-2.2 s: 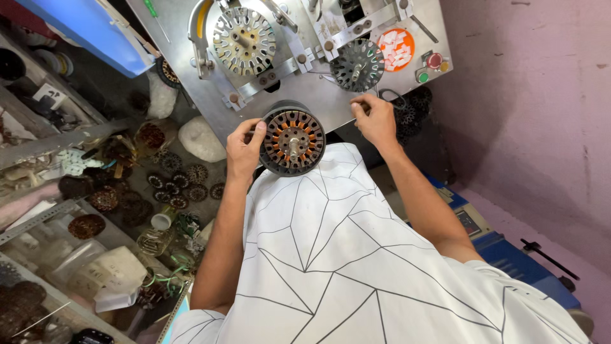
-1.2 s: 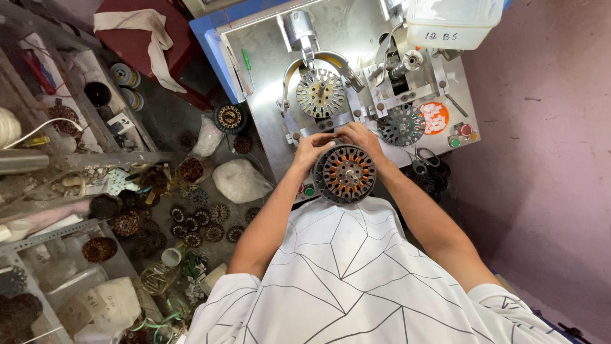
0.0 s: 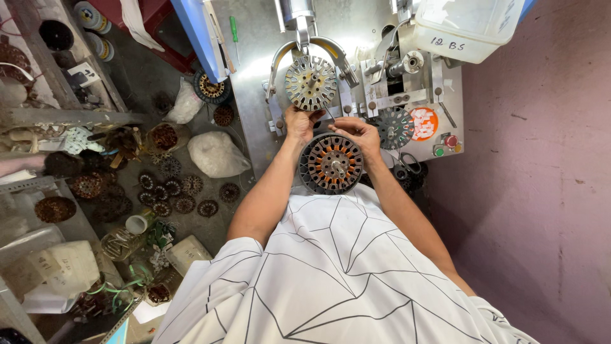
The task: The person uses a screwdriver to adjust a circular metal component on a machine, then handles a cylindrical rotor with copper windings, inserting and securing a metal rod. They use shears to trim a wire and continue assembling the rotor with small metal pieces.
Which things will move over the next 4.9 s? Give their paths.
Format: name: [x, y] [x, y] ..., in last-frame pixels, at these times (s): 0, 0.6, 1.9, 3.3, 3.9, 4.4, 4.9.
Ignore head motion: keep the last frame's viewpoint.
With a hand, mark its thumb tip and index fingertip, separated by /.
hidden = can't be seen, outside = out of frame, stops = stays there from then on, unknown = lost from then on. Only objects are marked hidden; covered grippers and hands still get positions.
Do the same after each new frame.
metal hex key: [331, 117] [336, 108] [342, 115] [339, 118] [345, 119] [341, 116] [341, 113]
left hand: [316, 102]/[313, 96] [307, 114]/[279, 91] [340, 104]/[299, 63] stops
right hand: [337, 131]/[338, 122] [343, 124]/[345, 110] [348, 114]/[349, 112] [349, 116]/[343, 120] stops

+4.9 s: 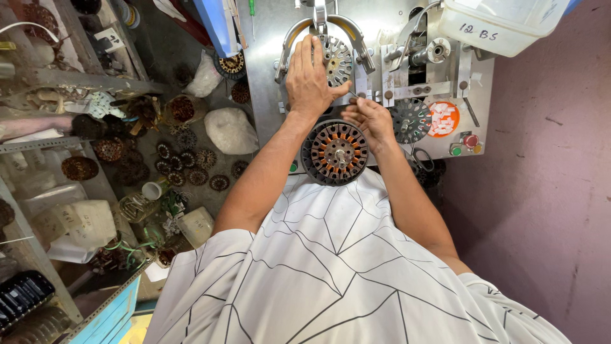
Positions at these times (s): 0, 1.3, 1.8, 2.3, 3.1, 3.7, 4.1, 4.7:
metal hex key: [353, 97] [342, 89] [342, 83] [341, 84] [338, 77] [345, 76] [351, 75] [371, 70]
silver slotted stator with shaft: [327, 61] [319, 60] [315, 57] [313, 55] [311, 54] [316, 51] [334, 40] [348, 28]
left hand: [352, 86]/[315, 38] [319, 79]/[307, 65] [317, 82]/[309, 70] [317, 81]/[314, 71] [317, 76]/[313, 70] [322, 72]/[313, 65] [327, 51]/[311, 26] [326, 6]/[325, 9]
right hand: [360, 101]/[353, 104] [357, 90]/[350, 93] [353, 90]/[347, 84] [345, 94]/[346, 82] [346, 85]/[349, 80] [346, 93]/[357, 74] [351, 90]/[358, 77] [374, 83]/[373, 80]

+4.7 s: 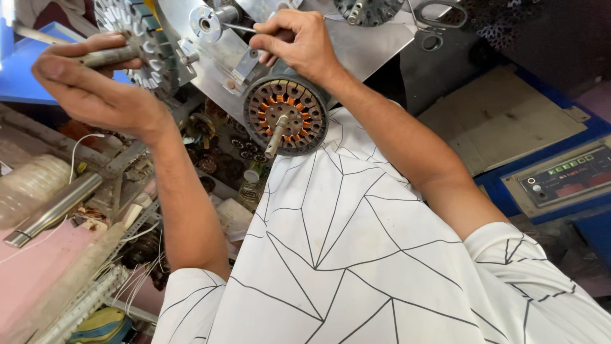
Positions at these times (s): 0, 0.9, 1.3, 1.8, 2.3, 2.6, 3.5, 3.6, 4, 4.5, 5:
metal hex key: [243, 29] [239, 33] [242, 37] [259, 35] [250, 37] [261, 41] [261, 45] [262, 40] [267, 35] [262, 33] [258, 41]
silver slotted stator with shaft: [136, 43] [192, 45] [199, 33] [194, 32] [203, 27] [204, 27] [208, 29] [207, 28] [203, 31] [208, 32] [209, 30]
left hand: [60, 75]/[91, 53] [160, 47]/[168, 33] [199, 23]/[189, 21] [239, 31]/[155, 14] [245, 26]/[164, 15] [245, 29]/[167, 14] [249, 30]/[169, 16] [248, 32]/[168, 16] [248, 35]/[161, 16] [252, 32]/[169, 17] [249, 32]/[174, 19]
right hand: [258, 40]/[257, 34] [260, 39]/[256, 27] [261, 39]/[259, 32] [265, 36]/[261, 29] [261, 39]/[255, 33] [270, 29]/[270, 24] [270, 49]/[266, 28] [270, 40]/[270, 15] [274, 34]/[269, 19] [265, 30]/[270, 37] [264, 45]/[262, 38]

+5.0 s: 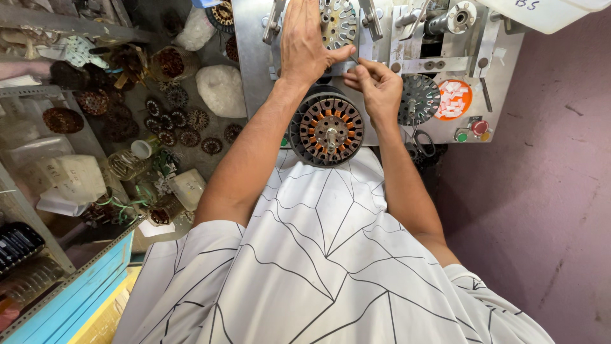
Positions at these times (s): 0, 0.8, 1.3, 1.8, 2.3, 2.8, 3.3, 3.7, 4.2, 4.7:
silver slotted stator with shaft: [329, 22] [328, 25] [326, 24] [327, 24] [327, 25] [326, 27] [323, 27] stops
right hand: [360, 67]/[357, 61] [362, 68]/[359, 62] [359, 66]/[359, 64] [368, 55]/[362, 65] [371, 53]/[362, 69] [374, 52]/[361, 67] [375, 49]/[363, 65] [373, 51]/[362, 66] [361, 60]/[358, 60] [371, 53]/[358, 64]

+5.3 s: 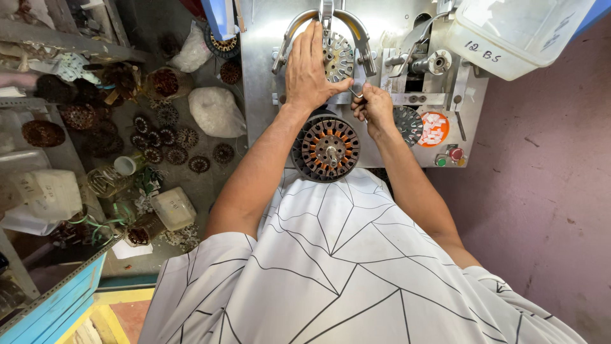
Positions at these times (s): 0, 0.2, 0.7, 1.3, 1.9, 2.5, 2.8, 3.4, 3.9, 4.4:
metal hex key: [355, 94] [355, 92] [356, 92] [353, 92] [352, 96] [364, 125] stops
silver slotted stator with shaft: [329, 58] [329, 53] [328, 56] [328, 61] [326, 60] [325, 61] [326, 60] [325, 61] [314, 52] [314, 52]
left hand: [352, 83]/[317, 24] [351, 81]/[317, 21] [352, 81]/[316, 23] [348, 80]/[315, 27] [347, 78]/[313, 27] [346, 78]/[314, 27] [346, 77]/[314, 26] [352, 85]/[312, 29] [274, 150]/[260, 146] [276, 158]/[261, 143]
right hand: [367, 83]/[359, 97] [366, 82]/[360, 96] [367, 81]/[363, 95] [361, 88]/[361, 98] [358, 96]/[358, 106] [361, 130]/[362, 137] [362, 134]/[362, 141] [359, 136]/[362, 143] [364, 129]/[364, 139] [361, 133]/[365, 137]

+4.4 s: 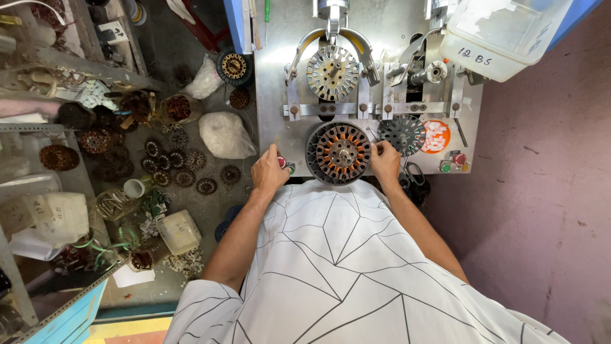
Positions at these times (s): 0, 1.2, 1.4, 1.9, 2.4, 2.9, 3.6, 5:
thin wire strand: hidden hidden hidden [316, 14] [338, 97] [337, 142] [332, 128] [340, 89]
left hand: [292, 169]/[277, 154] [291, 163]/[282, 156] [291, 169]/[283, 158] [293, 172]/[283, 154] [294, 173]/[283, 155] [292, 171]/[284, 157] [325, 112]/[327, 114] [324, 146]/[325, 143]
right hand: [373, 144]/[376, 149] [375, 143]/[382, 137] [382, 119]/[383, 117] [319, 11]/outside [342, 100]/[339, 102] [342, 143]/[340, 143] [339, 157]/[336, 152] [361, 32]/[360, 35]

